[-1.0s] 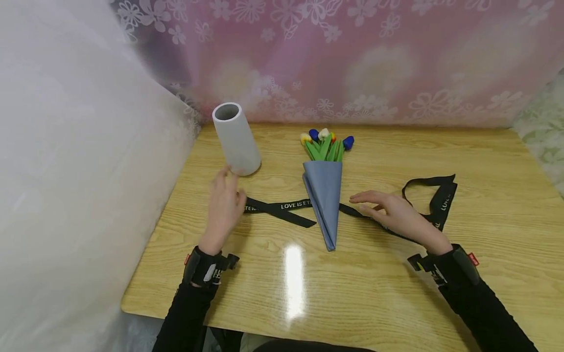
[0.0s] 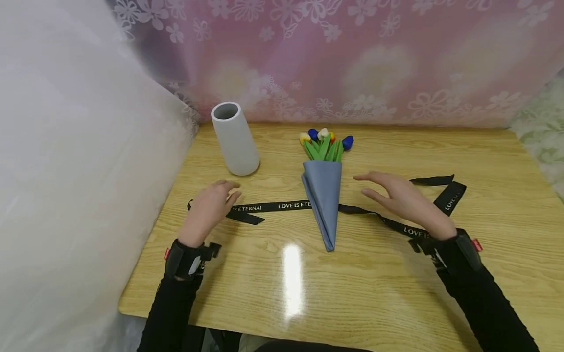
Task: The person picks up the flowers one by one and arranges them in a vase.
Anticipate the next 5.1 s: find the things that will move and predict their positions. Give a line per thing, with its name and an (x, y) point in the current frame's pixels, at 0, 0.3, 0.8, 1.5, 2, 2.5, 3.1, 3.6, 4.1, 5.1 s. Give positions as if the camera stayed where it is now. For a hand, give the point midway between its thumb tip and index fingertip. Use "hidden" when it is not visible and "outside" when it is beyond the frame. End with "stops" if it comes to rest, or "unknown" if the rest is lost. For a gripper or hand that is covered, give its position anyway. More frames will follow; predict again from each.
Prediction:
blue wrapping paper: (323, 199) (323, 199) (321, 201) (321, 202) (323, 197) (331, 200) (329, 200) (322, 213) (316, 216) (320, 217)
blue tulip: (341, 156) (341, 156) (341, 156) (343, 140) (341, 142) hidden hidden (343, 154) stops
white tulip: (323, 148) (323, 148) (323, 148) (323, 134) (322, 141) (322, 133) (325, 139) stops
bunch of yellow, blue and orange tulips: (316, 150) (316, 150) (316, 150) (312, 145) (315, 145) (311, 136) (317, 144) stops
left hand: (249, 190) (303, 155) (314, 160) (315, 165) (307, 167) (328, 154) (308, 143) (276, 144) unknown
right hand: (359, 187) (310, 165) (318, 157) (324, 157) (341, 160) (337, 146) (343, 134) (323, 151) unknown

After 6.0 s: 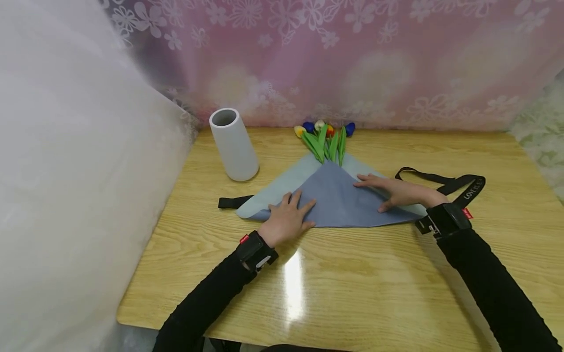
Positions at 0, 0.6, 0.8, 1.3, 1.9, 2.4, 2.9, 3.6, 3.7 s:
blue wrapping paper: (333, 196) (334, 193) (334, 193) (331, 200) (338, 222) (344, 222) (351, 225) (345, 226) (345, 226)
blue tulip: (342, 151) (343, 151) (343, 163) stops
white tulip: (322, 145) (322, 146) (326, 159) stops
left hand: (319, 212) (313, 200) (305, 188) (287, 203) (303, 213) (278, 211) (270, 200) (230, 128) (232, 130)
right hand: (369, 198) (366, 183) (371, 168) (393, 203) (367, 206) (395, 206) (394, 193) (243, 138) (240, 138)

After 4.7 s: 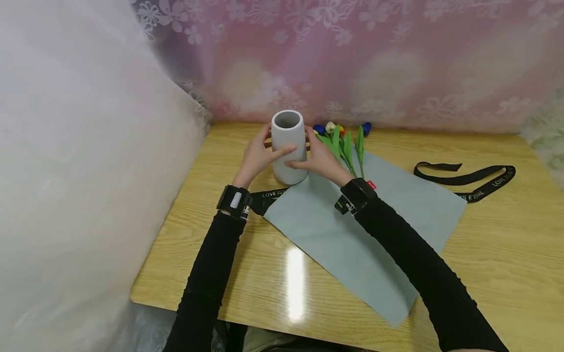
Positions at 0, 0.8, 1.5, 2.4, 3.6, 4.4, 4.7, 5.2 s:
blue tulip: (360, 159) (360, 159) (360, 159) (364, 160) (363, 156) (365, 152) (368, 149) (370, 146)

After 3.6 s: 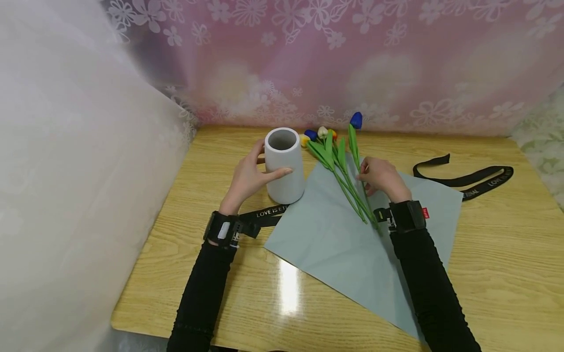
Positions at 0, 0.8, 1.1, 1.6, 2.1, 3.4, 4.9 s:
blue tulip: (358, 162) (360, 158) (363, 156) (365, 152) (367, 150) (360, 133) (357, 120)
right hand: (362, 178) (365, 172) (366, 170) (368, 165) (369, 162) (359, 148) (350, 138)

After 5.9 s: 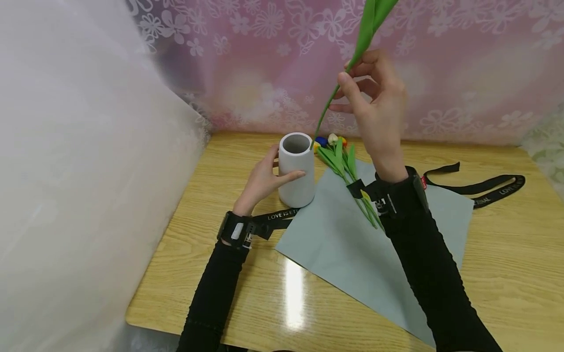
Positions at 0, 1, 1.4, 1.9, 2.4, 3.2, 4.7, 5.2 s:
blue tulip: (355, 57) (311, 104) (308, 116) (295, 133) stops
right hand: (344, 72) (310, 121) (308, 130) (305, 132) (326, 123) (361, 132) (348, 178) (349, 177)

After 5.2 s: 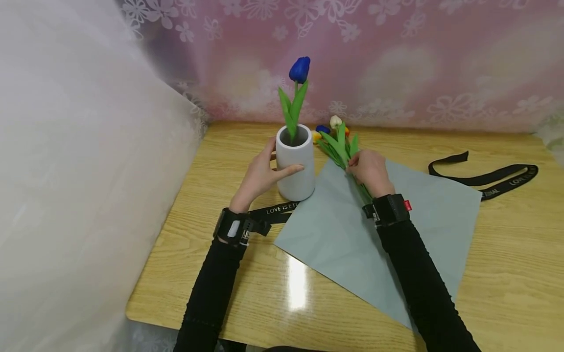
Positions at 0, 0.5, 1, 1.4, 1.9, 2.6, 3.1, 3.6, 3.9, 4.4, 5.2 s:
white tulip: (346, 161) (348, 156) (348, 150) (348, 143) (352, 134) (358, 122) (365, 114) (373, 108) (374, 106) (377, 81) (324, 69)
right hand: (351, 169) (353, 163) (354, 160) (353, 154) (357, 144) (360, 133) (366, 125) (371, 117) (371, 115) (375, 88) (325, 76)

